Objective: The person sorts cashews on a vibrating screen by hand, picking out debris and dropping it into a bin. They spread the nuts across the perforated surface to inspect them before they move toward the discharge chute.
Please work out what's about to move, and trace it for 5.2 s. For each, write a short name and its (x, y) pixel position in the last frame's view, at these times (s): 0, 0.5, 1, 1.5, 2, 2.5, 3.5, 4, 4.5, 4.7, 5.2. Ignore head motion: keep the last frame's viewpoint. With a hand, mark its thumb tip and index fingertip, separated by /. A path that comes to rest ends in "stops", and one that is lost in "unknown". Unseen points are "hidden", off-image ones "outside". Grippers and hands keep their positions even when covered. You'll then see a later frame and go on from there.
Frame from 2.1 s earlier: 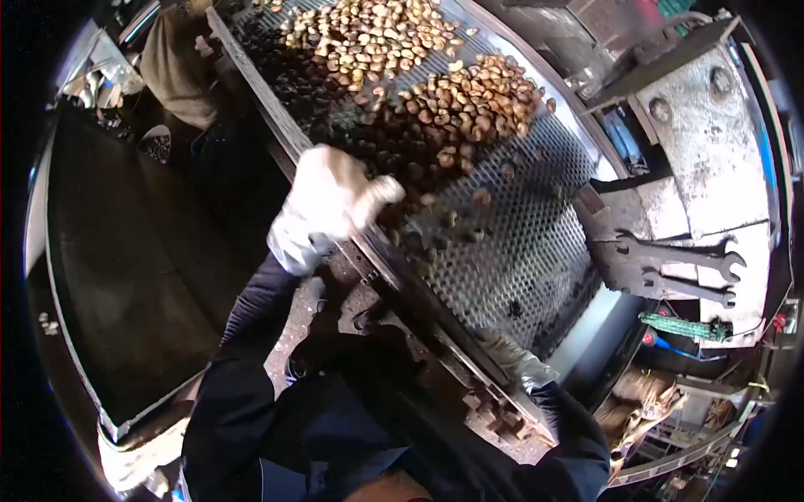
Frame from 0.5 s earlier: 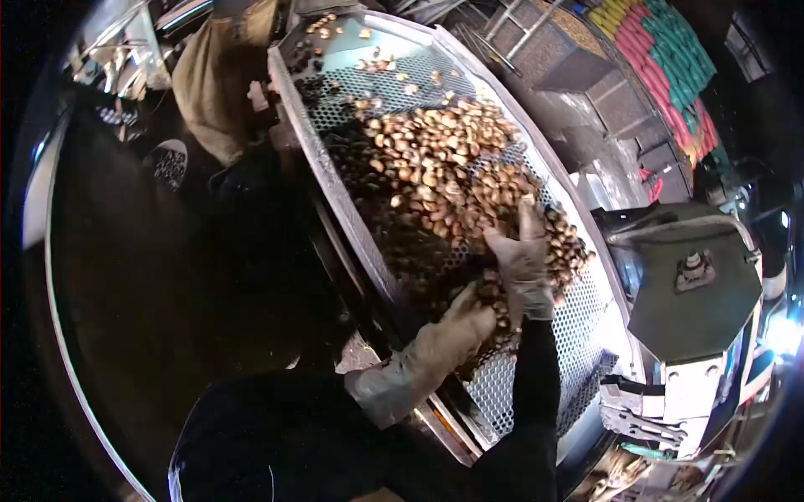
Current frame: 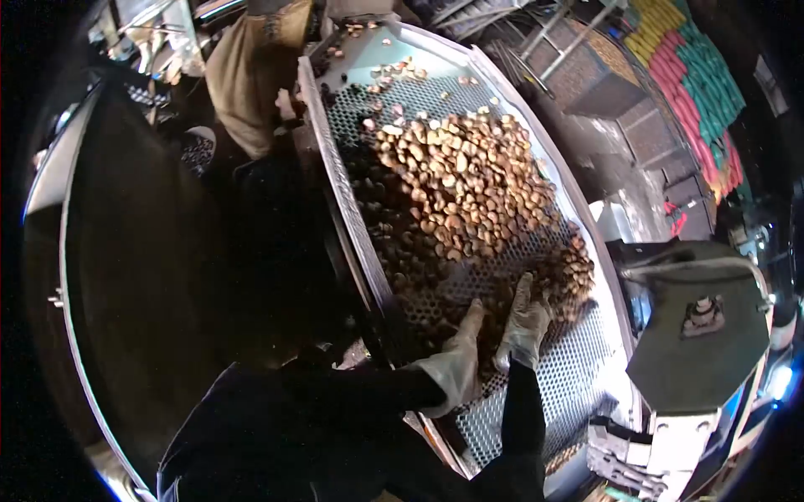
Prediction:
pile of raw cashew nuts: (467, 226) (475, 246) (472, 239) (473, 251) (454, 228) (450, 216) (459, 227) (460, 232) (461, 215) stops
small grey scrap of debris: hidden hidden hidden hidden hidden hidden hidden (415, 178) (390, 162) (396, 177) hidden
left hand: (485, 301)/(510, 315) (479, 247)/(497, 285) (448, 314)/(486, 299) (444, 199)/(433, 219) (398, 230)/(365, 228) (423, 252)/(391, 240) (428, 251)/(430, 252) (399, 181)/(428, 160) (378, 150)/(398, 163) (380, 154)/(420, 172) (337, 173)/(366, 174)
right hand: (521, 276)/(541, 276) (572, 247)/(579, 251) (511, 269)/(505, 270) (551, 277)/(564, 272) (501, 308)/(512, 293) (494, 306)/(506, 298) (543, 292)/(560, 281) (518, 304)/(536, 299) (522, 293)/(518, 289) (568, 289)/(570, 281) (530, 299)/(538, 293)

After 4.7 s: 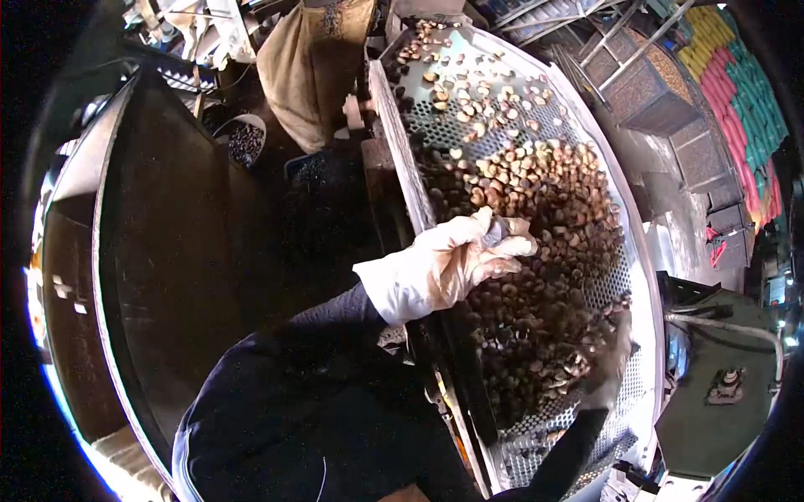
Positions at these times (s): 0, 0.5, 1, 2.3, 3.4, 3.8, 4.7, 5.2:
pile of raw cashew nuts: (540, 264) (537, 251) (533, 255) (523, 263) (514, 253) (523, 263) (514, 270) (523, 268)
tangle of brown fibres: hidden hidden hidden hidden hidden hidden (562, 330) (556, 307)
left hand: (482, 206)/(519, 228) (435, 225)/(461, 222) (329, 192)/(346, 187) (475, 264)/(441, 262) (463, 256)/(437, 260) (472, 262)/(439, 261) (479, 262)/(434, 259) (472, 257)/(435, 258)
right hand: (618, 331)/(621, 322) (581, 333)/(587, 326) (573, 332)/(560, 329) (602, 324)/(582, 329) (561, 332)/(555, 336) (623, 294)/(614, 299) (545, 376)/(537, 371) (566, 333)/(557, 327)

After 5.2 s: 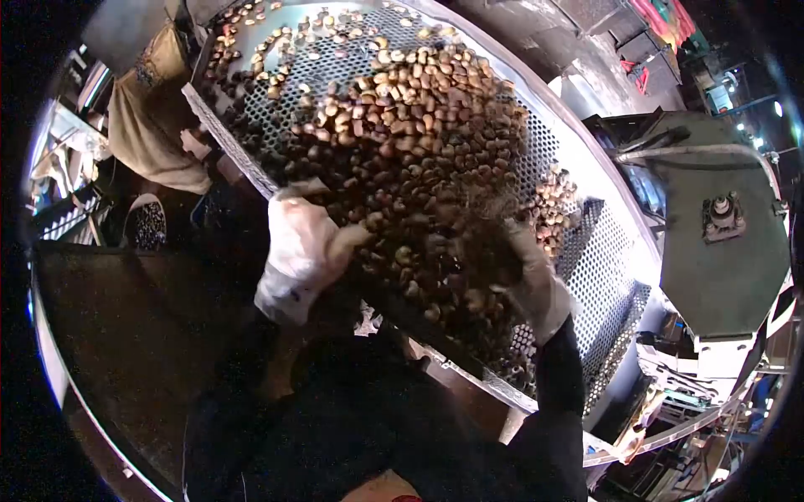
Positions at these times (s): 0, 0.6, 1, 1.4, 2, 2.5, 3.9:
pile of raw cashew nuts: (427, 188) (417, 177) (420, 167) (413, 174) (426, 160) (439, 204) (421, 166)
tangle of brown fibres: (487, 207) (487, 215) (465, 240) (501, 247) (503, 251) hidden hidden
left hand: (352, 216)/(316, 239) (356, 220)/(317, 241) (354, 215)/(314, 236) (358, 215)/(311, 238) (458, 245)/(463, 177) (474, 124)/(484, 122) (350, 229)/(327, 208)
right hand: (508, 232)/(498, 228) (498, 231)/(501, 221) (471, 253)/(483, 265) (505, 261)/(507, 254) (521, 261)/(518, 265) (580, 225)/(558, 210) (514, 236)/(502, 249)

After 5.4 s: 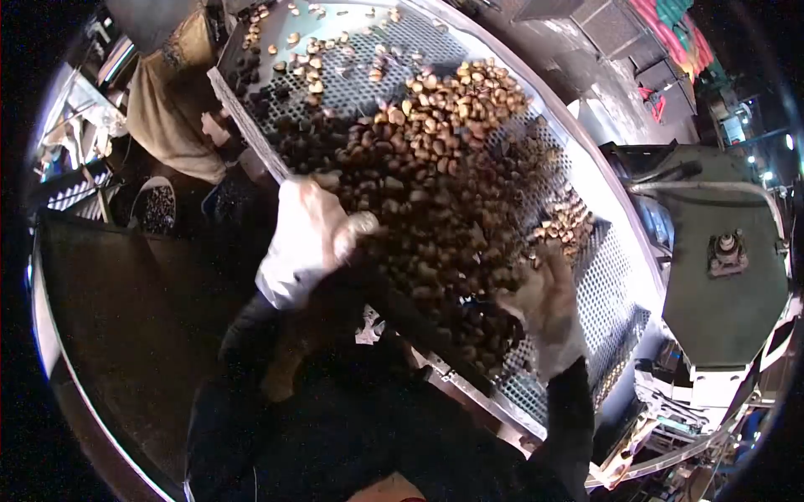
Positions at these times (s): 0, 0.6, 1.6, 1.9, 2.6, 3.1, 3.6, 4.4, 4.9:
pile of raw cashew nuts: (446, 201) (445, 193) (448, 194) (450, 190) (429, 183) (437, 181) (446, 190) (446, 190) (436, 171)
left hand: (377, 226)/(337, 238) (383, 235)/(335, 243) (373, 227)/(333, 235) (372, 223)/(328, 239) (359, 229)/(341, 225) (333, 212)/(321, 212) (328, 223)/(320, 205) (362, 217)/(340, 224) (374, 237)/(345, 243)
right hand: (561, 235)/(532, 239) (488, 313)/(482, 304) (563, 229)/(533, 234) (557, 198)/(558, 192) (466, 306)/(464, 300) (477, 288)/(469, 284) (617, 311)/(609, 320) (583, 359)/(583, 353) (571, 297)/(563, 302)

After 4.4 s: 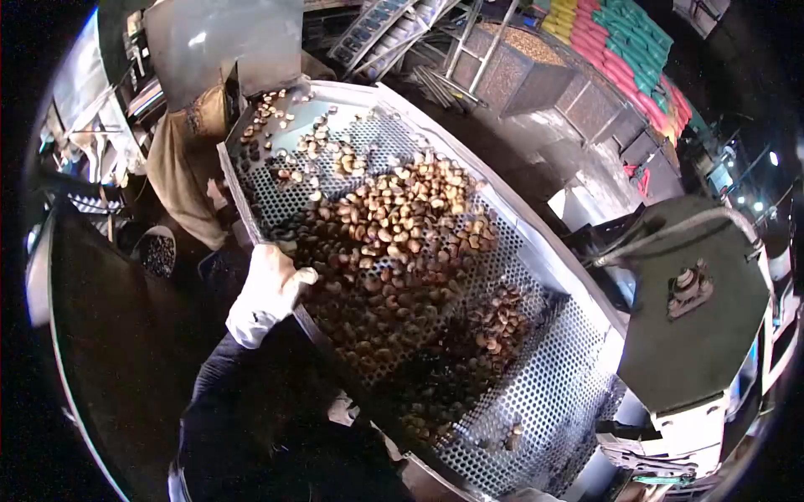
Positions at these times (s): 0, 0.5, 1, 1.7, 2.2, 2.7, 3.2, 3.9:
pile of raw cashew nuts: (396, 270) (387, 254) (413, 263) (406, 260) (400, 267) (405, 271) (398, 263) (405, 272)
left hand: (311, 281)/(294, 285) (323, 301)/(298, 302) (316, 291)/(285, 294) (320, 301)/(292, 303) (325, 295)/(293, 299) (317, 293)/(284, 295) (331, 302)/(290, 302) (322, 292)/(320, 269)
right hand: (552, 435)/(552, 429) (501, 361)/(494, 368) (524, 284)/(528, 288) (443, 381)/(435, 388) (451, 361)/(431, 370) (499, 301)/(511, 303) (416, 399)/(417, 404) (496, 305)/(486, 315)

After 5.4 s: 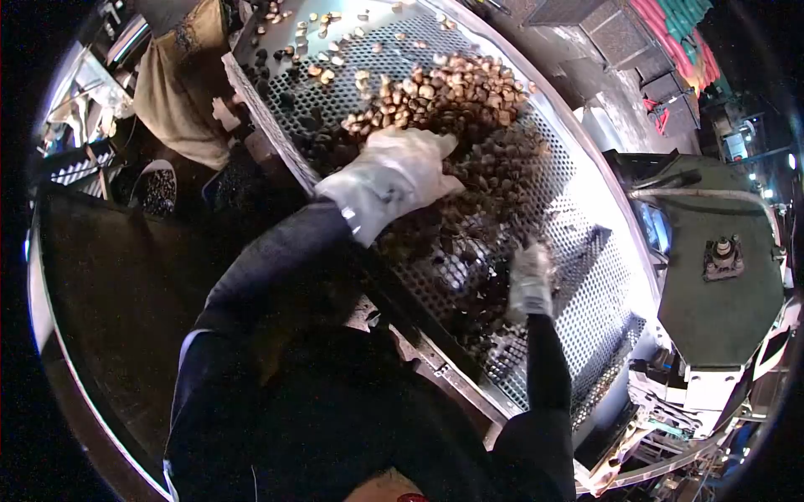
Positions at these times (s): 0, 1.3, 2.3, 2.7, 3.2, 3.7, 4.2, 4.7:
pile of raw cashew nuts: (452, 157) (441, 147) (434, 157) (436, 160) (430, 166) (425, 155) (436, 150) (432, 132)
dark clump of debris: hidden hidden hidden hidden hidden hidden (474, 197) (472, 169)
left hand: (452, 182)/(444, 146) (451, 214)/(455, 204) (292, 33)/(317, 54) (145, 121)/(169, 127) (188, 179)/(189, 180) (212, 127)/(215, 111) (379, 177)/(365, 141) (480, 204)/(476, 133)
right hand: (513, 265)/(522, 246) (460, 329)/(465, 326) (452, 343)/(446, 330) (561, 207)/(524, 213) (462, 312)/(465, 303) (508, 245)/(500, 252) (482, 200)/(491, 209) (487, 175)/(488, 161)

